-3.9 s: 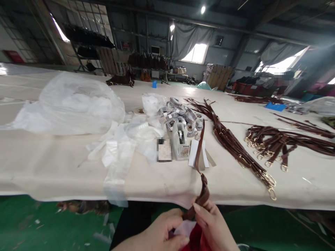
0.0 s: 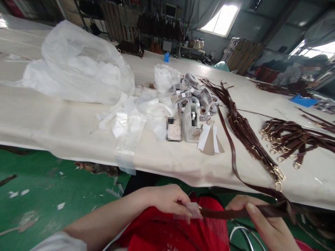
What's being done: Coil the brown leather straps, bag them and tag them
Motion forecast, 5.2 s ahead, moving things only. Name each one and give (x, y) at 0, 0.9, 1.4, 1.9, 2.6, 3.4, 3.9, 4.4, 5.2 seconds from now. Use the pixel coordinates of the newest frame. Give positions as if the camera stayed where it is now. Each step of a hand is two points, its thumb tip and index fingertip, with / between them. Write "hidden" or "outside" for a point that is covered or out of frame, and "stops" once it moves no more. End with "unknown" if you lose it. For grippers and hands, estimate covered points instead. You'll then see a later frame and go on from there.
brown leather strap with gold buckle: (277, 208) (257, 195) (216, 192) (217, 190) (211, 191) hidden hidden (276, 149) outside
clear plastic sleeve bag: (191, 211) (184, 200) (187, 198) (188, 198) (192, 200) hidden hidden (267, 158) (297, 141)
left hand: (195, 220)/(195, 220) (187, 195)/(173, 207) (191, 202)/(179, 212) (195, 211)/(181, 212) (200, 213)/(192, 219) unknown
right hand: (246, 203)/(236, 208) (244, 196)/(232, 187) (227, 189)/(214, 182) unknown

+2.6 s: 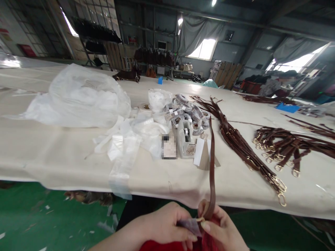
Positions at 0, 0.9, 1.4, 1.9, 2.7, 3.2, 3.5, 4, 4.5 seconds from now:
brown leather strap with gold buckle: (209, 213) hidden hidden (253, 163) (285, 136) (275, 140) (229, 160) (184, 223) (185, 226)
clear plastic sleeve bag: (191, 226) hidden hidden (247, 171) (263, 155) (261, 154) (226, 166) (185, 223) (187, 227)

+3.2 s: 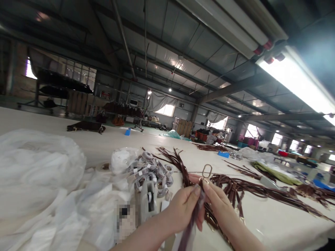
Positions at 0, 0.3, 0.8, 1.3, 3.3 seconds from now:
brown leather strap with gold buckle: (195, 213) (179, 236) outside outside outside
clear plastic sleeve bag: (191, 227) (177, 244) outside outside outside
left hand: (201, 187)/(205, 211) (184, 204)/(191, 209) outside outside outside

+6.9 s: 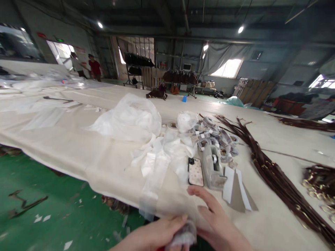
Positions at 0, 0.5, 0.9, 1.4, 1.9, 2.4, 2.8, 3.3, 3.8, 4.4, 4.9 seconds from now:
brown leather strap with gold buckle: hidden (203, 206) (210, 206) outside (208, 244) outside (211, 243) (208, 247) (204, 250) (196, 245) (197, 246)
clear plastic sleeve bag: hidden (205, 207) (213, 212) outside (208, 244) outside (211, 243) (208, 247) (204, 250) (197, 245) (198, 247)
right hand: (200, 207)/(189, 190) (202, 233)/(196, 228) unknown

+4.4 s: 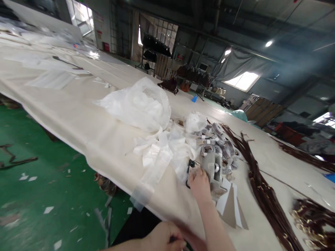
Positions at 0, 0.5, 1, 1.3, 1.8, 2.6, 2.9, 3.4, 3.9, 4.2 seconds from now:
brown leather strap with gold buckle: (186, 246) (186, 248) (187, 250) (187, 250) outside outside outside outside outside outside
clear plastic sleeve bag: (187, 247) (187, 249) (188, 250) outside outside outside outside outside outside outside
right hand: (194, 176)/(197, 172) (190, 166)/(194, 166) (187, 171)/(193, 165) (218, 214)/(216, 210) (219, 211)/(220, 204) (222, 218)/(219, 213) (225, 217)/(222, 214) (230, 221)/(232, 227) (221, 225)/(221, 216) (226, 228)/(219, 217)

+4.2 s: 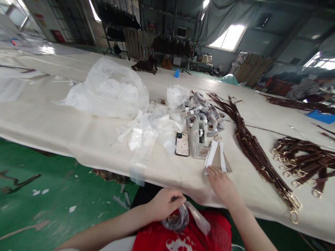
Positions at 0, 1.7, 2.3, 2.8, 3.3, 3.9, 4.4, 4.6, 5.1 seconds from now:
white paper tag strip: (210, 157) hidden hidden (190, 206) (187, 197) stops
left hand: (185, 200)/(184, 206) (183, 192)/(186, 201) (183, 193)/(185, 201) (185, 194)/(187, 202) (188, 200)/(179, 212) (184, 197)/(180, 210) (186, 199)/(181, 211) (184, 202)/(181, 206) (181, 209)/(182, 200)

